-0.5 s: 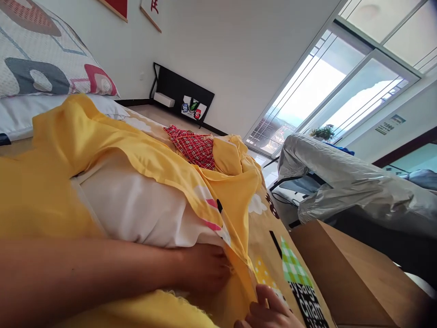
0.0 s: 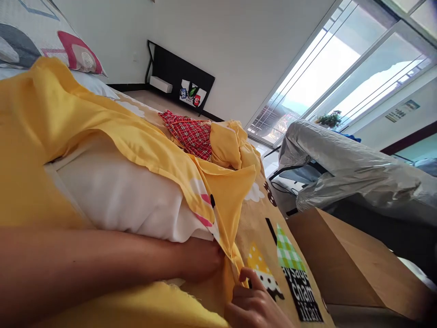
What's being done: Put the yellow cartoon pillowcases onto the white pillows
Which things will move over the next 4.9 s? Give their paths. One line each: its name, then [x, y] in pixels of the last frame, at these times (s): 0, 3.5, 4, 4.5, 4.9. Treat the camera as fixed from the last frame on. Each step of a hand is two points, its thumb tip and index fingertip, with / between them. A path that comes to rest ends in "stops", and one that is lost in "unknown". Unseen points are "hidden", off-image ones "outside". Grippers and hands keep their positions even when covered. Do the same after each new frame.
yellow cartoon pillowcase: [119, 132] [147, 280] [161, 277] [134, 240] [94, 218]
white pillow: [123, 196] [130, 191] [129, 177] [128, 162] [124, 161]
left hand: [209, 265]/[211, 269] [226, 274]/[223, 273] unknown
right hand: [221, 307]/outside [280, 327]/[274, 305] [250, 259]/[262, 256] [235, 214]/[243, 222] [221, 204]/[220, 213]

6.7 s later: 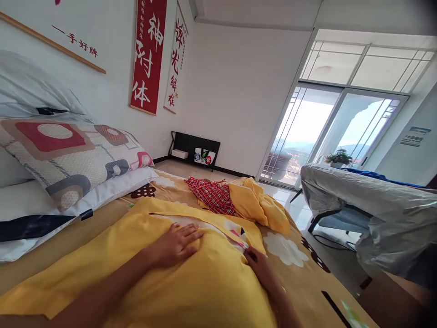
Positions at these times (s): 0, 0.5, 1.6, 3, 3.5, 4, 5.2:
yellow cartoon pillowcase: [178, 278] [177, 281] [166, 268] [179, 266] [178, 278] [182, 273] [171, 283]
white pillow: [188, 221] [196, 230] [186, 221] [191, 221] [193, 223] [195, 223] [202, 249]
left hand: [195, 244]/[203, 230] [187, 246]/[193, 232] [151, 216]/[149, 219] [156, 217]/[150, 217] unknown
right hand: [243, 250]/[244, 258] [217, 257]/[210, 245] [233, 255]/[230, 245] [254, 252]/[255, 256] [250, 253]/[250, 257] [261, 247]/[261, 246] [304, 265]/[301, 259]

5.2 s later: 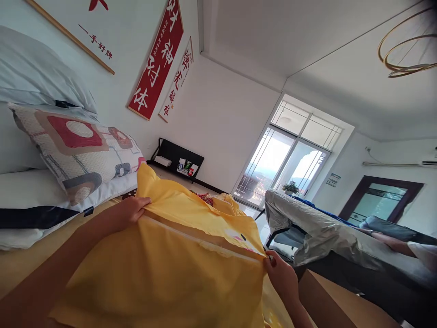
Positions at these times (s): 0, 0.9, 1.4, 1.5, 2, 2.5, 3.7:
yellow cartoon pillowcase: [181, 269] [163, 272] [163, 270] [163, 270] [165, 265] [169, 266] [165, 266]
white pillow: [205, 244] [205, 256] [201, 248] [202, 248] [203, 245] [206, 245] [199, 243]
left hand: [147, 208]/[148, 213] [149, 215]/[150, 220] [161, 214]/[159, 213] [163, 216]/[160, 215] [168, 217]/[166, 217] [171, 221]/[167, 221] [166, 216]/[166, 219]
right hand: [267, 258]/[265, 256] [165, 269]/[152, 249] [164, 229]/[157, 239] [163, 228]/[157, 239] [169, 232]/[166, 232] [171, 233]/[166, 229] [165, 230]/[162, 238]

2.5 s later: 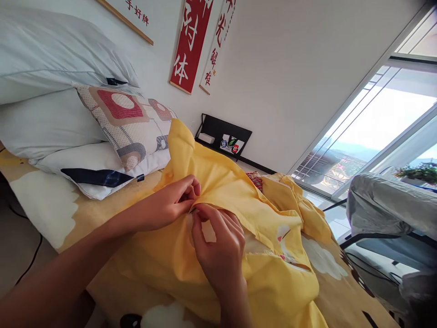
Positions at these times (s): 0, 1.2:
white pillow: [254, 246] [242, 238]
left hand: [201, 200]/[196, 199] [195, 193]/[195, 196]

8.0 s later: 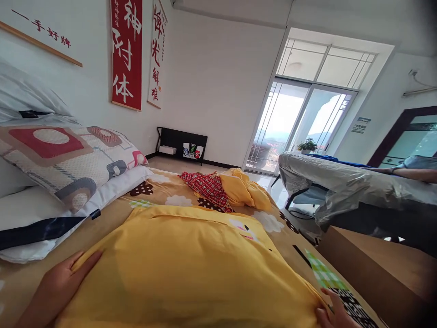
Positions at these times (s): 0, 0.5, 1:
yellow cartoon pillowcase: [188, 269] [197, 266] [198, 251]
left hand: [100, 253]/[101, 256] [185, 220]/[190, 210] [166, 211]/[163, 209]

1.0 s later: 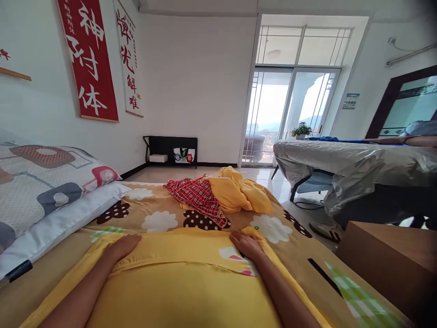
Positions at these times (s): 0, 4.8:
yellow cartoon pillowcase: [184, 292] [168, 304]
left hand: [138, 240]/[137, 237] [84, 287]/[102, 254]
right hand: [232, 236]/[230, 237] [282, 283]/[276, 257]

